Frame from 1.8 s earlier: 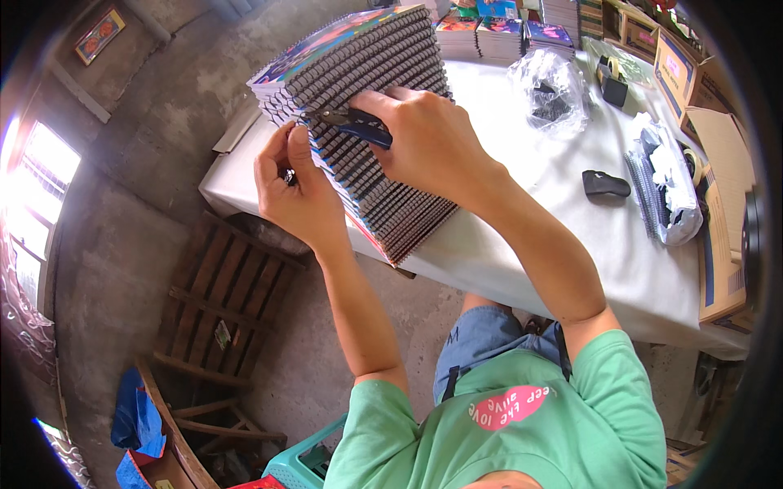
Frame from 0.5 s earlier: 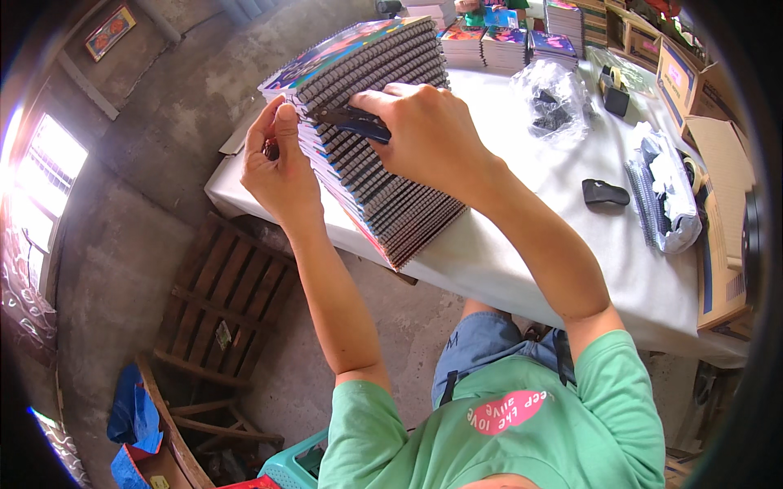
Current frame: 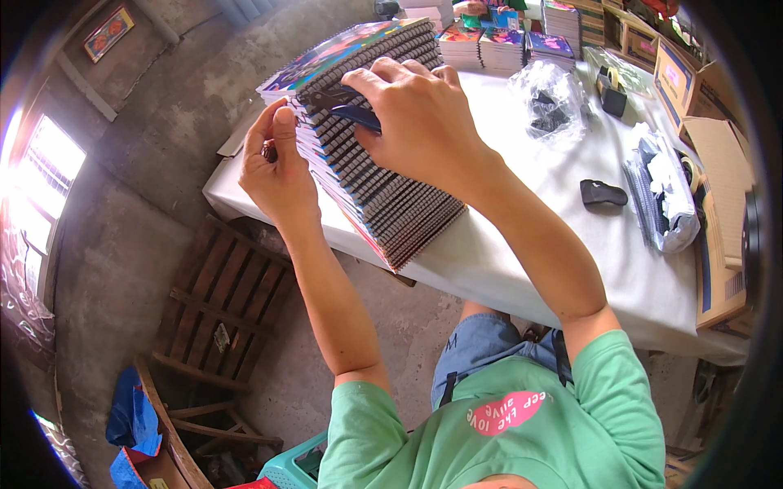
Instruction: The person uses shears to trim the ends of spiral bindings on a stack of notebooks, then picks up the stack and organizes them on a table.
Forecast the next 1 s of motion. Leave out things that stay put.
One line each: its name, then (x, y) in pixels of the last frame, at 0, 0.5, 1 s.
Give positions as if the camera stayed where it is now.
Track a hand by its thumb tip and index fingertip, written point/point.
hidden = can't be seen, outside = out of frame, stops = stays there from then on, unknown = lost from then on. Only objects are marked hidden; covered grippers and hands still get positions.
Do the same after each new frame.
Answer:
blue-handled cutting shears: (345, 108) (358, 106) (628, 268)
black spiral binding offcuts: (269, 152) (235, 185) (531, 137)
left hand: (283, 108)/(281, 104) (245, 134)/(245, 127) (520, 123)/(532, 120)
right hand: (367, 123)/(359, 80) (375, 125)/(367, 87) (619, 273)/(630, 254)

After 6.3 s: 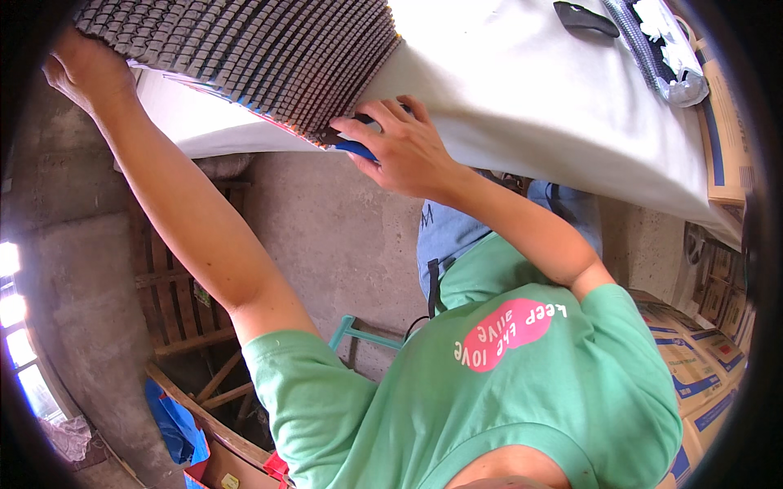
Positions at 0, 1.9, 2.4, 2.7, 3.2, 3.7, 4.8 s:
blue-handled cutting shears: (350, 142) (335, 137) (331, 135) (339, 134) (341, 149) (327, 121) (320, 124)
right hand: (356, 156)/(340, 128) (336, 151)/(323, 126) (330, 149)/(324, 118) (334, 149)/(325, 116) (324, 153)/(314, 132) (332, 138)/(316, 105) (318, 148)/(300, 117)

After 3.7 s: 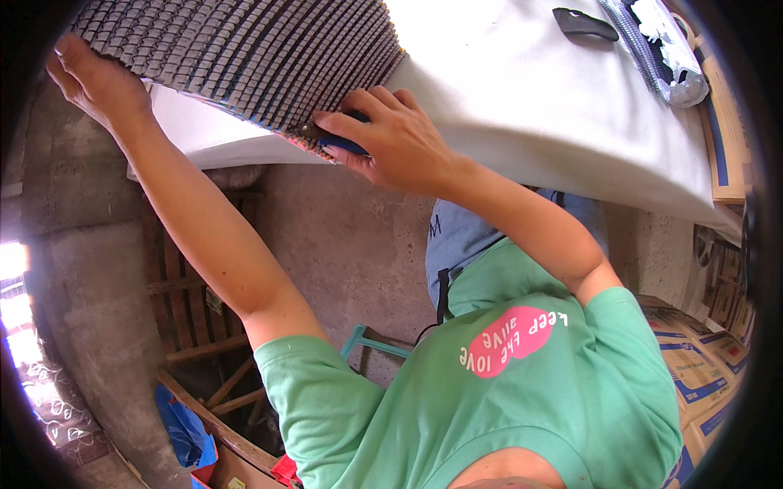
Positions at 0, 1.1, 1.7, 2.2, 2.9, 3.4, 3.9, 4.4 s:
blue-handled cutting shears: (336, 137) (330, 140) (325, 136) (316, 129) (307, 122) (306, 115) (315, 109) (306, 102)
right hand: (342, 153)/(325, 121) (328, 163)/(310, 133) (318, 165)/(306, 139) (316, 147)/(306, 109) (309, 144)/(296, 106) (309, 131)/(295, 93) (308, 132)/(303, 92) (298, 130)/(297, 100)

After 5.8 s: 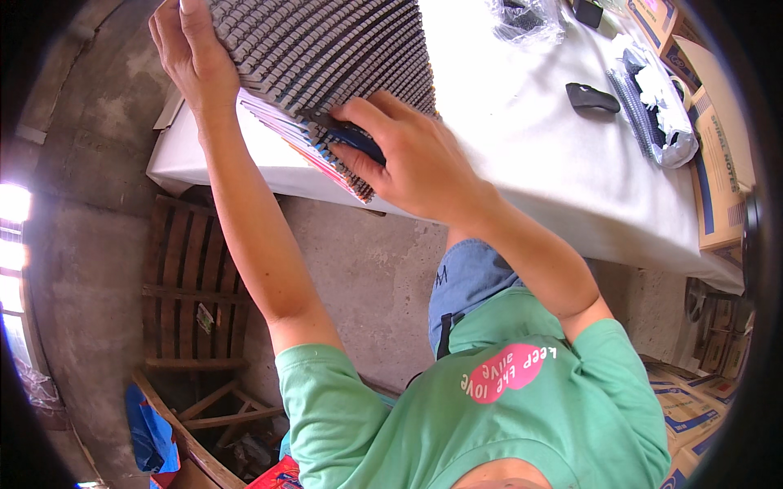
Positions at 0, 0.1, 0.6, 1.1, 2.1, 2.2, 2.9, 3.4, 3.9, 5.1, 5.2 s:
blue-handled cutting shears: (346, 134) (360, 148) (342, 125) (342, 119) (334, 120) (341, 124) (331, 93) (326, 78) (336, 72) (313, 58) (311, 86)
left hand: (184, 1)/outside (184, 1)/outside (185, 0)/outside (183, 5)/outside outside outside outside outside (184, 8)/outside stops
right hand: (341, 154)/(343, 117) (341, 149)/(339, 139) (338, 146)/(338, 106) (338, 137)/(340, 91) (327, 112)/(324, 110) (333, 103)/(326, 117) (321, 116)/(321, 76) (327, 100)/(322, 53) (319, 94)/(325, 56) (293, 77)/(302, 49) (295, 67)/(299, 67)

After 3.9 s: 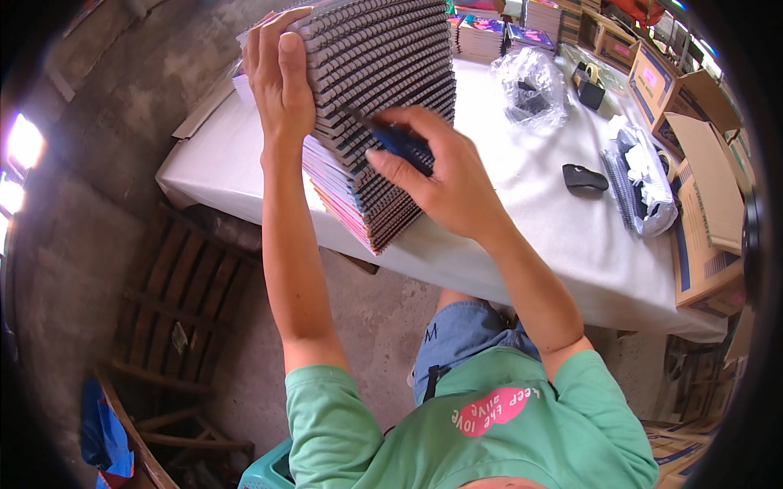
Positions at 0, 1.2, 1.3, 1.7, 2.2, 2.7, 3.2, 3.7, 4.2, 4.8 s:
blue-handled cutting shears: (394, 137) (380, 123) (374, 146) (386, 108) (407, 100) (385, 122) (383, 76) (386, 73) (396, 54) (380, 62)
right hand: (379, 152)/(385, 121) (361, 133)/(370, 110) (367, 125)/(364, 125) (369, 125)/(385, 86) (381, 111)/(391, 85) (368, 113)/(369, 99) (375, 97)/(387, 57) (375, 89)/(377, 58) (382, 80)/(392, 41) (363, 78)/(369, 44)

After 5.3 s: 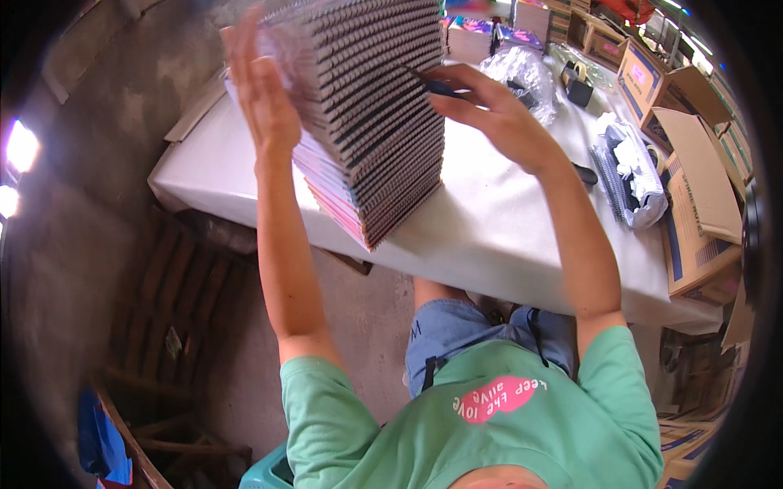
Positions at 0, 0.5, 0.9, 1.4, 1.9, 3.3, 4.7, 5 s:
blue-handled cutting shears: (440, 87) (536, 205) (538, 206) (538, 206) hidden hidden hidden hidden
tall stack of spiral notebooks: (361, 116) (366, 117) (367, 123) (417, 124) (488, 152) (371, 95) (331, 81) (331, 81)
short stack of spiral notebooks: hidden hidden hidden hidden hidden (413, 58) (422, 82) (345, 47)
left hand: (245, 74)/(248, 27) (297, 161)/(330, 166) (327, 165)/(342, 169) (339, 164)/(356, 176) (348, 168)/(372, 177) (330, 14)/(375, 75) (308, 38)/(380, 70) (238, 76)/(375, 66)
right hand: (435, 105)/(428, 83) (523, 210)/(536, 191) (445, 195)/(435, 190) (488, 192)/(496, 185) (502, 211)/(509, 209) (483, 56)/(530, 86) (530, 116)/(563, 132) unknown

